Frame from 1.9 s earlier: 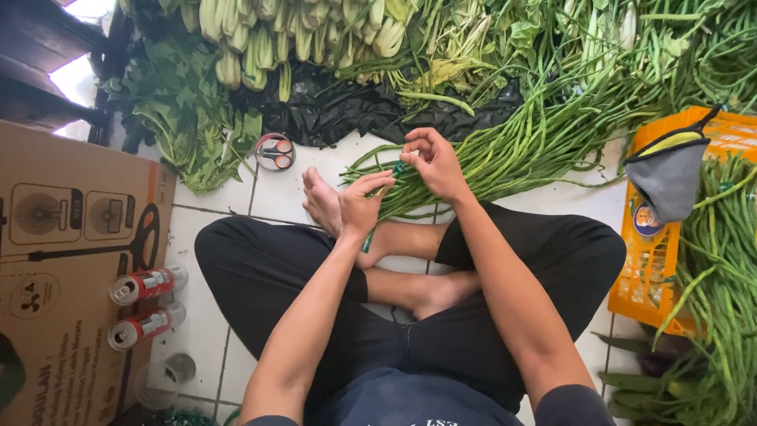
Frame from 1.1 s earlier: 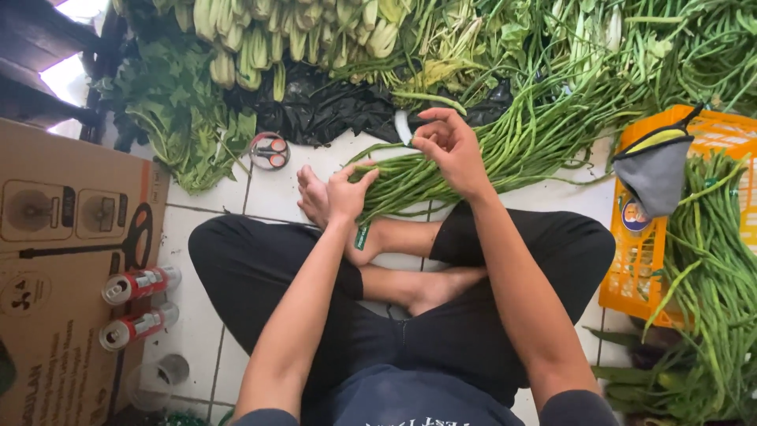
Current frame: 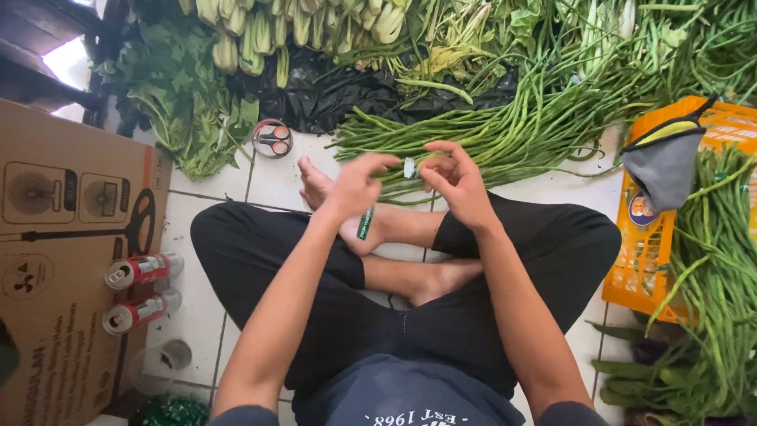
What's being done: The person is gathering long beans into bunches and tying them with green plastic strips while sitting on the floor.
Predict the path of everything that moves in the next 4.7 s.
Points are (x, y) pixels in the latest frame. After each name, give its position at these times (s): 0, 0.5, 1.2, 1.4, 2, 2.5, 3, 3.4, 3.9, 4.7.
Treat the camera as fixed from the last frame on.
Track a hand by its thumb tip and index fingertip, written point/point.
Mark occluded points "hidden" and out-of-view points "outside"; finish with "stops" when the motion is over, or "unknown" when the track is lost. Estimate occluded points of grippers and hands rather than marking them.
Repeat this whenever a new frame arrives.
green tape strip: (409, 168) (388, 200) (363, 214) stops
bunch of long beans: (491, 142) (491, 142) (491, 142) (491, 142) (491, 142) (463, 129) (473, 137) (474, 141) (483, 147) (734, 15)
left hand: (374, 182)/(398, 160) (384, 219)/(380, 213) (358, 234)/(354, 227) (360, 232)/(355, 229) (359, 233)/(347, 237) (419, 189)/(418, 194) (404, 172)/(401, 182) (399, 165)/(401, 176) (412, 155)/(412, 160) (475, 168)/(461, 127)
right hand: (424, 174)/(428, 145) (397, 179)/(401, 155) (368, 196)/(373, 175) (368, 195)/(373, 176) (365, 195)/(378, 175) (385, 137)/(402, 118) (381, 149)/(404, 146) (380, 149)/(408, 151) (423, 198)/(409, 138) outside

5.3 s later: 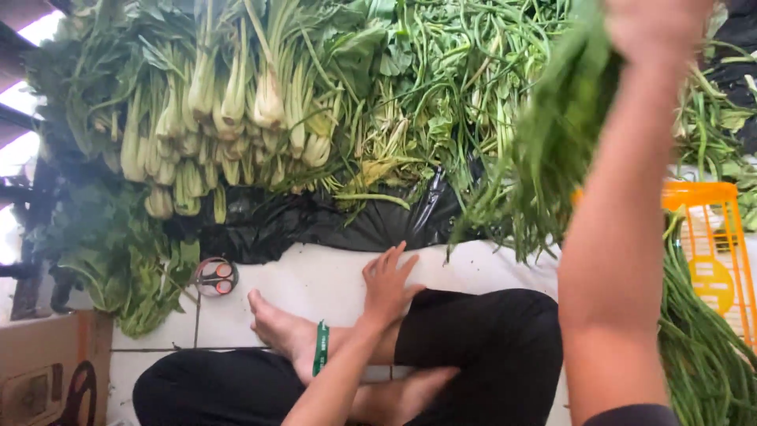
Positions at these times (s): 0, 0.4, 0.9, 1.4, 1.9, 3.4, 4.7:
bunch of long beans: (562, 118) (483, 132) stops
bunch of long beans: (704, 343) (704, 343) (704, 343) (704, 343) (731, 331) (724, 328) (722, 320)
left hand: (423, 287)/(416, 258) (416, 282)/(417, 262) (409, 305)/(410, 295) (411, 307)/(413, 297) (409, 301)/(408, 295) (410, 300)/(406, 296) (407, 302)/(405, 301)
right hand: outside (453, 168)/(477, 117) (515, 263)/(521, 242) (710, 348)/(702, 331) (629, 247)/(705, 225) (625, 246)/(702, 212) (643, 246)/(705, 211)

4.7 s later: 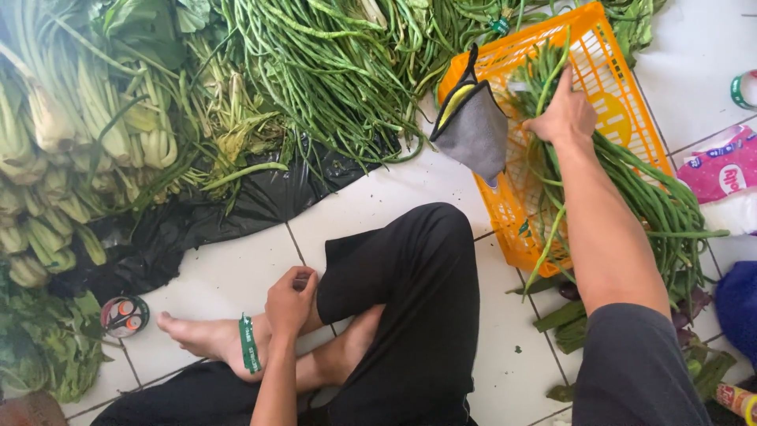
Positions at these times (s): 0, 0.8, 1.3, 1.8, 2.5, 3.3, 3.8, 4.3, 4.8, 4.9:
bunch of long beans: (603, 172) (610, 181) (503, 275) (488, 267) (451, 233) (316, 185) (285, 210) (276, 213) (265, 215) (265, 215)
orange plastic basket: (556, 136) (556, 136) (556, 136) (556, 136) (556, 136) (556, 136) (556, 136) (556, 136) (543, 147) (537, 150)
green tape strip: hidden hidden hidden hidden (282, 227) (187, 297) (173, 302) (159, 295) stops
left hand: (313, 278)/(313, 276) (397, 264)/(392, 236) (479, 277)/(487, 257) (450, 248)/(444, 216) (367, 242)/(368, 208) (226, 244)/(235, 230) (215, 252)/(239, 243) (214, 257)/(247, 251) (208, 260)/(248, 253) (207, 262)/(244, 257)
right hand: (528, 125)/(570, 65) (591, 119)/(634, 57) (418, 277)/(421, 163) (399, 388)/(397, 377) (422, 227)/(404, 230) (377, 207)/(393, 198) (473, 224)/(472, 212) (486, 187)/(488, 172) (464, 165)/(464, 138) (452, 170)/(464, 131)

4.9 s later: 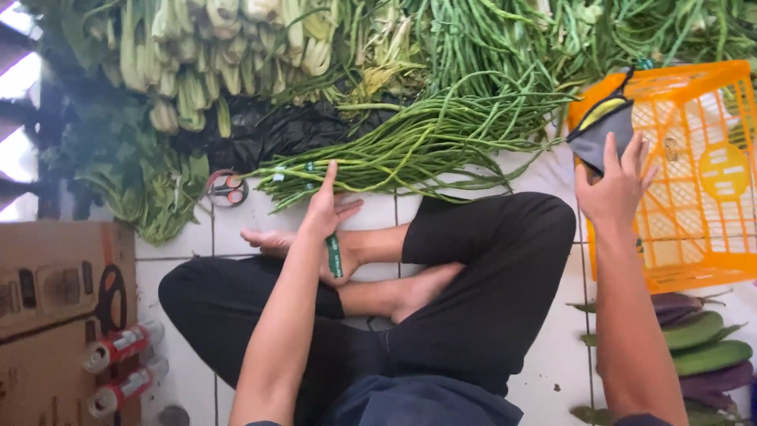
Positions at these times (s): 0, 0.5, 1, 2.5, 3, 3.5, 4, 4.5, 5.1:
orange plastic basket: (677, 178) (611, 183) stops
green tape strip: (278, 175) (278, 175) (278, 175) (269, 170) (281, 169) (318, 212) (342, 218) (336, 216) (325, 227)
left hand: (331, 165)/(348, 178) (325, 189)/(319, 194) (316, 199)/(312, 207) (266, 180)/(267, 177) (276, 179)/(269, 173) (312, 217)/(299, 209) (331, 221)/(325, 222) (333, 222)/(321, 218) (316, 236)/(309, 234)
right hand: (580, 169)/(609, 137) (421, 199)/(421, 191) (422, 187)/(432, 172) (296, 171)/(294, 156) (318, 174)/(285, 142) (326, 223)/(322, 209) (361, 210)/(352, 203) (346, 225)/(344, 211) (340, 221)/(338, 213)

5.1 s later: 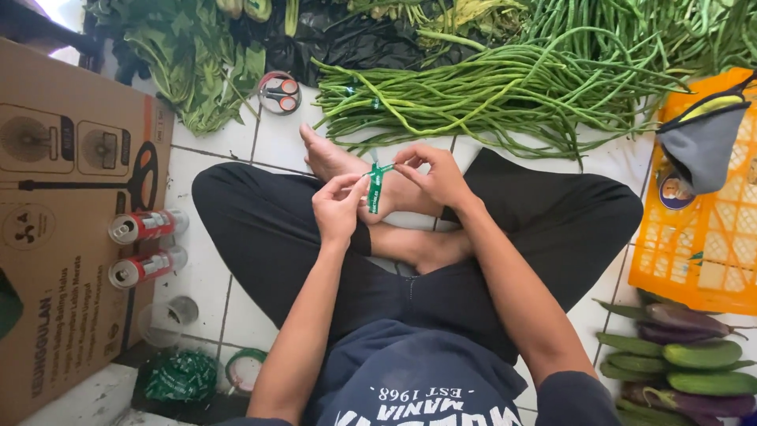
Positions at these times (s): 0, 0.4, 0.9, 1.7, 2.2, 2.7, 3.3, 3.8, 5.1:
green tape strip: (380, 172) (375, 177) (371, 178) (372, 183) (373, 183) (370, 183) (373, 194) stops
left hand: (368, 179)/(360, 175) (369, 191)/(351, 188) (372, 200)/(363, 205) (368, 209)/(363, 213) (375, 210)/(368, 214) (376, 208)/(368, 212) (368, 160)/(360, 131) (362, 143)/(362, 136) (379, 182)/(366, 158)
right hand: (398, 169)/(397, 160) (388, 169)/(385, 147) (380, 169)/(374, 151) (383, 161)/(381, 156) (376, 160)/(373, 143) (374, 150)/(375, 146) (376, 141)/(377, 143) (385, 155)/(387, 156) (393, 165)/(393, 156)

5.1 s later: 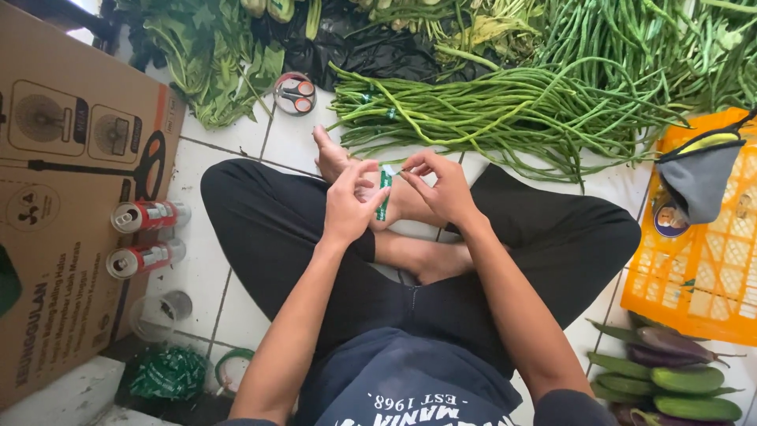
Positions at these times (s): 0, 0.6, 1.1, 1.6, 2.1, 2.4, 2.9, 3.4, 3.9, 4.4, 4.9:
single long bean: (416, 133) (416, 133) (416, 133) (416, 133) (416, 133) (416, 133) (416, 133) (416, 133) (419, 128) (418, 157) (412, 172)
left hand: (388, 191)/(377, 166) (389, 192)/(388, 188) (383, 203)/(376, 194) (389, 203)/(384, 175) (384, 204)/(384, 194) (385, 207)/(380, 200) (382, 206)/(379, 196) (387, 217)/(383, 197) (390, 185)/(382, 174) (382, 166)/(377, 155) (383, 165)/(380, 155)
right hand: (402, 176)/(404, 167) (404, 181)/(403, 171) (394, 179)/(395, 170) (397, 187)/(395, 177) (397, 185)/(396, 176) (394, 184)/(392, 177) (393, 183)/(390, 174) (389, 183)/(387, 173) (413, 141)/(417, 118) (427, 177)/(424, 161) (420, 168)/(422, 163)

